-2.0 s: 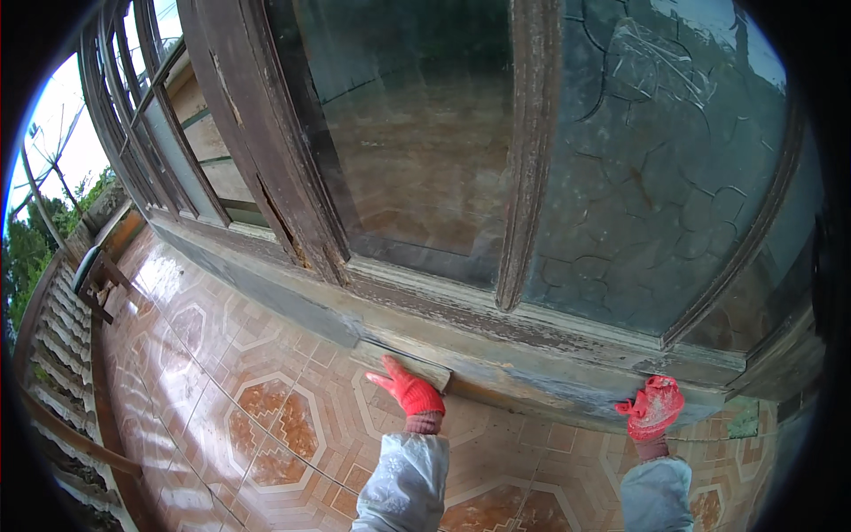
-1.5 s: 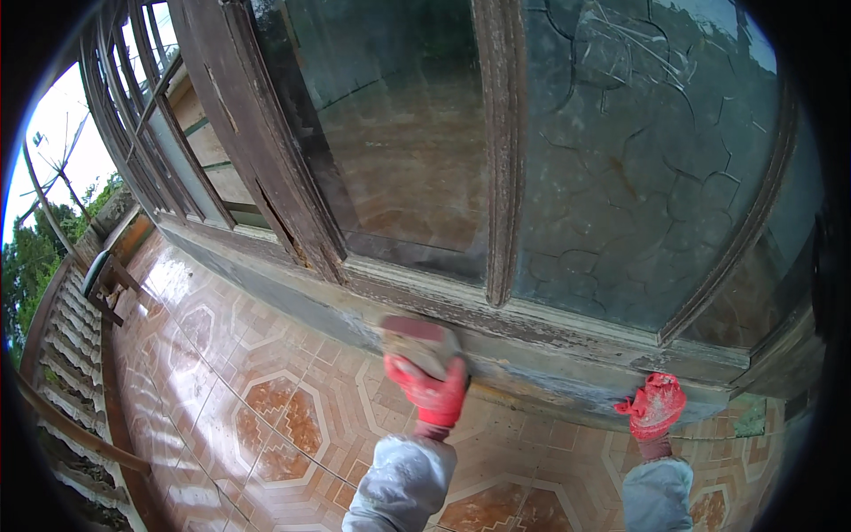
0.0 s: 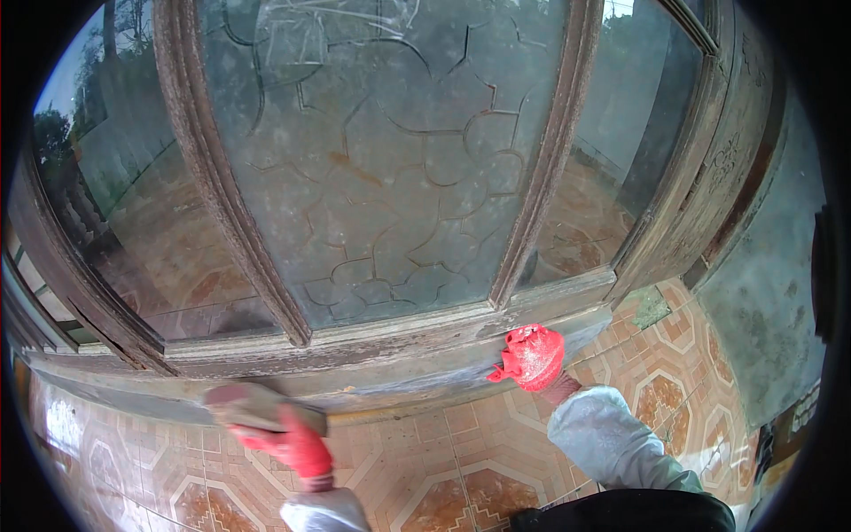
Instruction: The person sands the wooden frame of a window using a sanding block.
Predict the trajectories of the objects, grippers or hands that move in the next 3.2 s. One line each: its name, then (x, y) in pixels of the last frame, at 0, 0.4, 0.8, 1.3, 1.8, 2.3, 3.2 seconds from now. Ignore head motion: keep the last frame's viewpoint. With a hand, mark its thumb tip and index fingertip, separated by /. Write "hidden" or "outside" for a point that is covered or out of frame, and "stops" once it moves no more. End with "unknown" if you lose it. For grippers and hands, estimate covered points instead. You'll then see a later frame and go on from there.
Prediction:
wooden sanding block: (263, 408) (275, 407) (248, 402) (288, 412) (343, 407) (478, 381) (358, 404)
left hand: (274, 405)/(224, 425) (272, 405)/(225, 423) (247, 397)/(214, 421) (303, 403)/(254, 433) (355, 451)/(332, 430) (332, 503)/(316, 489) (356, 511)/(349, 493)
right hand: (499, 364)/(506, 350) (510, 356)/(505, 354) (537, 332)/(528, 328) (472, 386)/(473, 368) (333, 424)/(313, 398) (457, 378)/(442, 382) (349, 407)/(345, 413)

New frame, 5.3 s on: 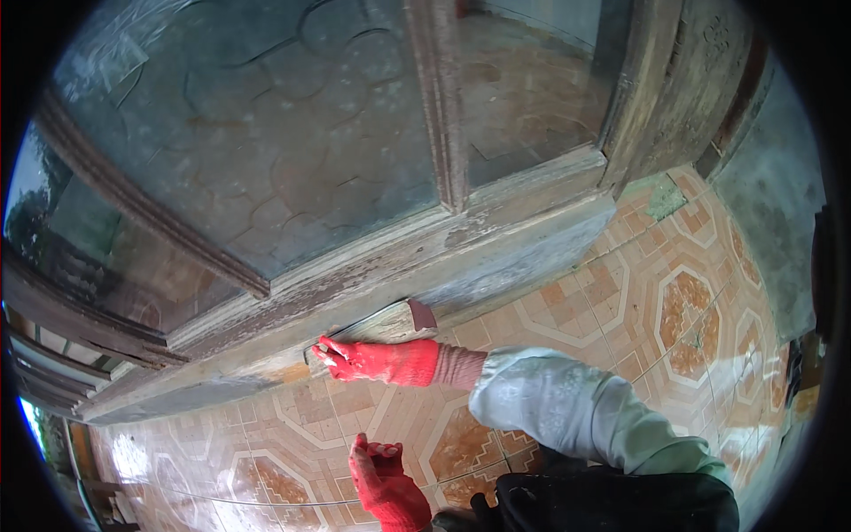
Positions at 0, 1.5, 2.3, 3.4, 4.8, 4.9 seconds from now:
wooden sanding block: (374, 331) (584, 230) (537, 272) (486, 297) (555, 270) (503, 291)
left hand: (351, 454)/(359, 438) (272, 524)/(287, 494) (282, 515)/(300, 486) outside/(282, 507) (244, 490)/(259, 452) (349, 374)/(329, 345)
right hand: (370, 341)/(346, 344) (590, 236)/(599, 228) (577, 255)/(607, 254) (515, 283)/(555, 273) (569, 263)/(577, 253) (539, 285)/(556, 273)

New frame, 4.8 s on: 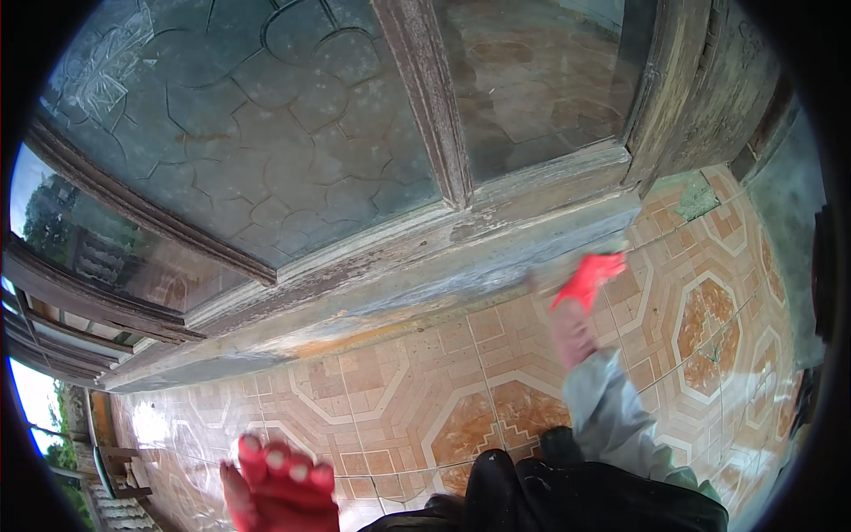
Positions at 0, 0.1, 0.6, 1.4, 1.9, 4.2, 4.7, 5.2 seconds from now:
wooden sanding block: (577, 265) (522, 283) (518, 284) (604, 252) (584, 259) (526, 286) (522, 285) (542, 272)
left hand: (235, 463)/(252, 431) (343, 365)/(327, 335) (408, 316)/(391, 293) (405, 314)/(391, 294) (405, 315)/(392, 293) (373, 317)/(351, 302) (376, 313)/(351, 303) (378, 311)/(353, 305)
right hand: (592, 260)/(601, 249) (559, 280)/(578, 269) (564, 270)/(577, 259) (626, 236)/(633, 231) (601, 247)/(611, 238) (564, 285)/(575, 267) (574, 269)/(595, 260) (590, 261)/(606, 249)

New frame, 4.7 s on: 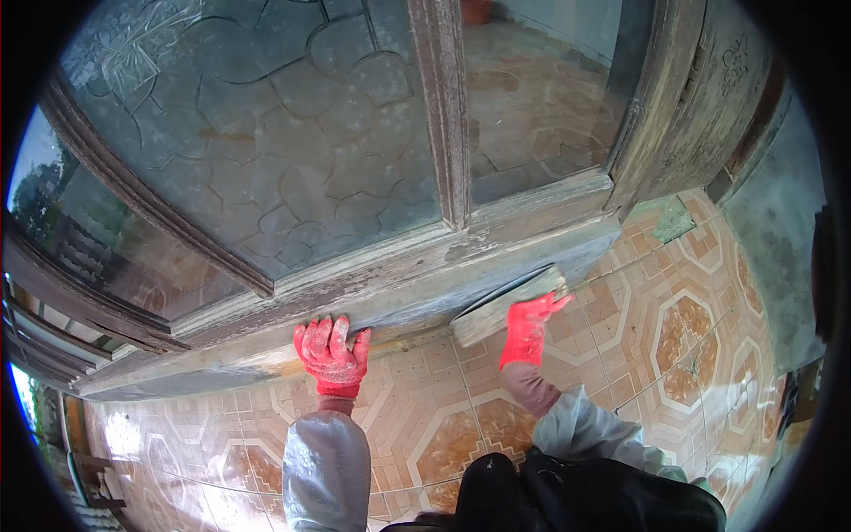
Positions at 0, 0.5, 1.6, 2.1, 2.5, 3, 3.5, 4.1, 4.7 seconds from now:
wooden sanding block: (508, 306) (528, 294) (503, 309) (517, 297) (554, 279) (557, 275) (580, 265) (549, 274) (507, 293)
right hand: (559, 290)/(578, 283) (575, 282)/(590, 272) (549, 294)/(561, 278) (561, 301)/(567, 279) (580, 274)/(605, 264) (565, 273)/(602, 267) (595, 257)/(629, 255) (551, 268)/(585, 255) (509, 297)/(555, 268)

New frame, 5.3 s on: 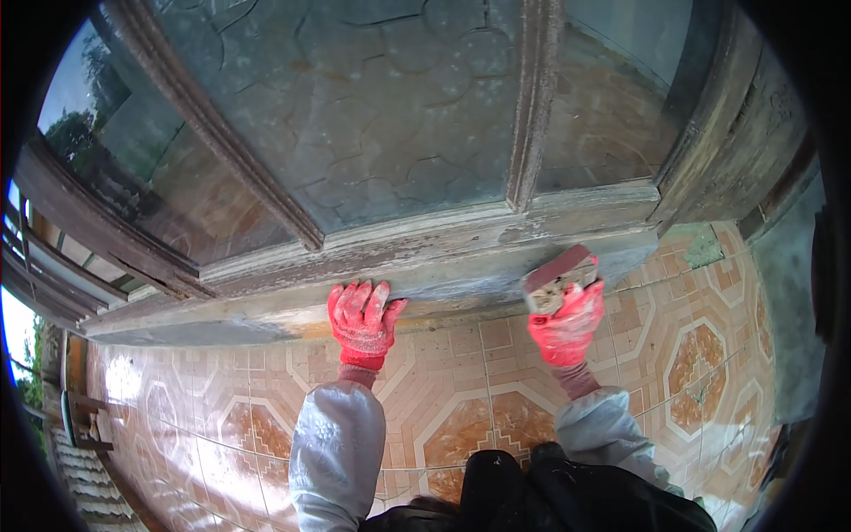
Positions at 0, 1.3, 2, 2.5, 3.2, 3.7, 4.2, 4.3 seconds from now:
wooden sanding block: (561, 279) (587, 288) (536, 302) (541, 301) (610, 290) (606, 289) (601, 289) (555, 300)
right hand: (577, 285)/(598, 265) (616, 287)/(622, 278) (561, 292)/(576, 284) (564, 292)/(581, 286) (637, 276)/(648, 279) (631, 274)/(637, 268) (624, 276)/(633, 272) (577, 299)/(593, 297)

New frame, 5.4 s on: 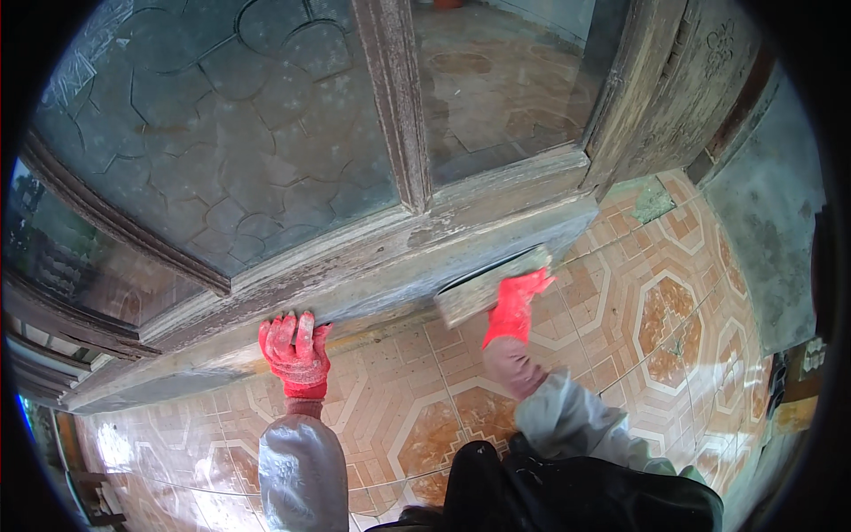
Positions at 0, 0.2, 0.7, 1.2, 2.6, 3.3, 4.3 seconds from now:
wooden sanding block: (493, 285) (576, 262) (580, 253) (580, 244) (579, 243) (502, 269) (315, 330)
left hand: (329, 325)/(308, 316) (342, 319)/(323, 307) (330, 398)/(324, 395) (366, 442)/(375, 455) (385, 438)/(399, 453) (362, 459)/(382, 469) (355, 402)/(353, 385)
right hand: (516, 279)/(539, 267) (607, 242)/(607, 239) (591, 238)/(620, 237) (582, 234)/(621, 233) (575, 238)/(596, 224) (465, 311)/(481, 258) (309, 339)/(289, 336)

